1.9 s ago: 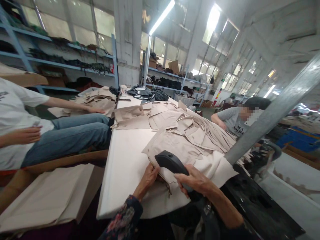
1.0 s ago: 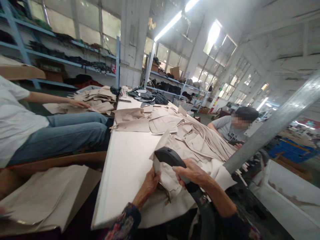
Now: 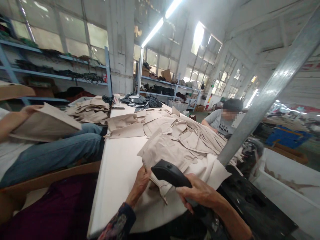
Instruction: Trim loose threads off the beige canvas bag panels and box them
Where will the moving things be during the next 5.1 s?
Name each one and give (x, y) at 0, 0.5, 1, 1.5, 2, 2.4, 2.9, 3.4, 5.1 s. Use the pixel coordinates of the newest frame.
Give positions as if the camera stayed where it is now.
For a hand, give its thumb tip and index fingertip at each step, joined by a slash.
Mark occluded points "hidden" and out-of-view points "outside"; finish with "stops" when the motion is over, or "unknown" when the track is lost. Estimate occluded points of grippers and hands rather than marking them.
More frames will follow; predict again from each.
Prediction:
black handheld thread trimmer with hose: (171, 174) (200, 195) (188, 196) (189, 178) (188, 189) (174, 189) (139, 182) (139, 175) (207, 208)
beige canvas bag panel with zipper: (154, 167) (147, 162) (146, 164) (146, 165) (149, 165) (150, 162) (149, 164) (150, 162) (145, 173)
right hand: (177, 190)/(181, 197) (208, 216)/(214, 230) (194, 214)/(199, 225) (192, 190)/(197, 201) (192, 204)/(198, 215) (179, 207)/(184, 215) (142, 196)/(144, 200) (142, 187)/(146, 193) (213, 234)/(211, 238)

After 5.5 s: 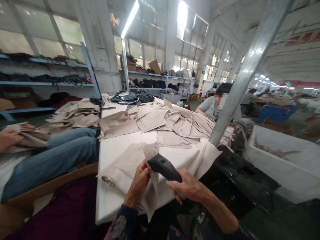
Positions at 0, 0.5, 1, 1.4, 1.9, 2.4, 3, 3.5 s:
black handheld thread trimmer with hose: (165, 167) (168, 149) (167, 147) (162, 152) (192, 150) (188, 162) (184, 168) (174, 174)
beige canvas bag panel with zipper: (130, 172) (129, 170) (130, 172) (129, 171) (138, 132) (141, 165) (135, 178) (127, 195)
left hand: (155, 166)/(156, 156) (143, 173)/(145, 159) (144, 178)/(146, 166) (141, 178)/(144, 166) (122, 132)/(119, 131) (115, 153)/(114, 147) unknown
right hand: (168, 183)/(170, 186) (169, 158)/(173, 167) (166, 155)/(170, 162) (164, 160)/(169, 168) (193, 159)/(197, 169) (191, 173)/(195, 183) (187, 180)/(190, 186) (178, 191)/(182, 196)

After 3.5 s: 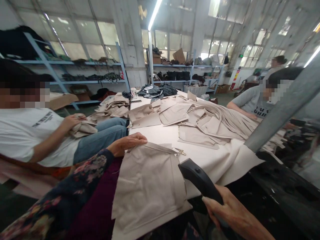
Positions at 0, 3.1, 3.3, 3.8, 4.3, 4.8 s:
black handheld thread trimmer with hose: (198, 177) (212, 170) (198, 178) (176, 170) (188, 179) (177, 158)
beige canvas bag panel with zipper: (197, 136) (186, 141) (176, 149) (169, 151) (168, 152) (169, 146)
left hand: (147, 142)/(144, 143) (169, 145)/(167, 148) (160, 156)/(159, 158) (159, 160)/(158, 161) (159, 159)/(159, 161) (154, 149)/(154, 147)
right hand: (203, 198)/(207, 206) (214, 186)/(219, 195) (203, 194)/(209, 202) (179, 180)/(185, 187) (190, 193)/(196, 201) (178, 170)/(183, 176)

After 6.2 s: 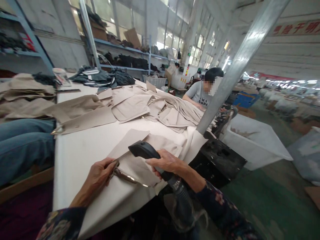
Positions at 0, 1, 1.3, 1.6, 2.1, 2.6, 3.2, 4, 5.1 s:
black handheld thread trimmer with hose: (146, 151) (182, 159) (173, 161) (158, 156) (166, 146) (172, 146) (188, 179) (163, 171) (157, 162)
beige canvas bag panel with zipper: hidden (148, 156) (146, 155) (147, 163) (148, 179) (129, 159) (124, 162) (118, 161) (121, 159)
right hand: (147, 162)/(152, 168) (186, 172)/(192, 182) (178, 176)/(185, 186) (163, 170)/(169, 177) (170, 160)/(175, 170) (176, 164)/(181, 174) (194, 196)/(200, 205) (166, 181)/(173, 190) (162, 175)/(169, 183)

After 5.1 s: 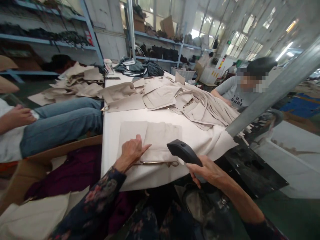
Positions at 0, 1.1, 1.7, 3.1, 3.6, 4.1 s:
black handheld thread trimmer with hose: (183, 152) (152, 145) (161, 148) hidden hidden (218, 176)
beige canvas bag panel with zipper: (150, 141) (154, 133) (159, 134) hidden hidden hidden
beige canvas bag panel with zipper: (159, 98) (159, 98) (159, 98) hidden hidden (165, 130)
left hand: (149, 146)/(143, 146) (140, 145)/(142, 149) (144, 149)/(142, 155) unknown
right hand: (187, 165)/(193, 175) (157, 157)/(161, 166) (162, 161)/(165, 167) unknown

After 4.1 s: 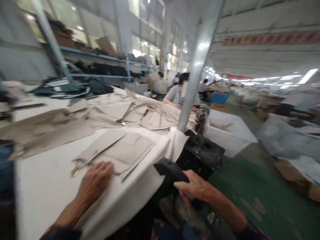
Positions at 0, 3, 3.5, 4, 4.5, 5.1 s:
black handheld thread trimmer with hose: (170, 171) hidden (110, 163) (102, 153) (101, 159) (108, 152)
beige canvas bag panel with zipper: (118, 150) hidden (116, 154) (111, 170) (116, 166) (117, 172)

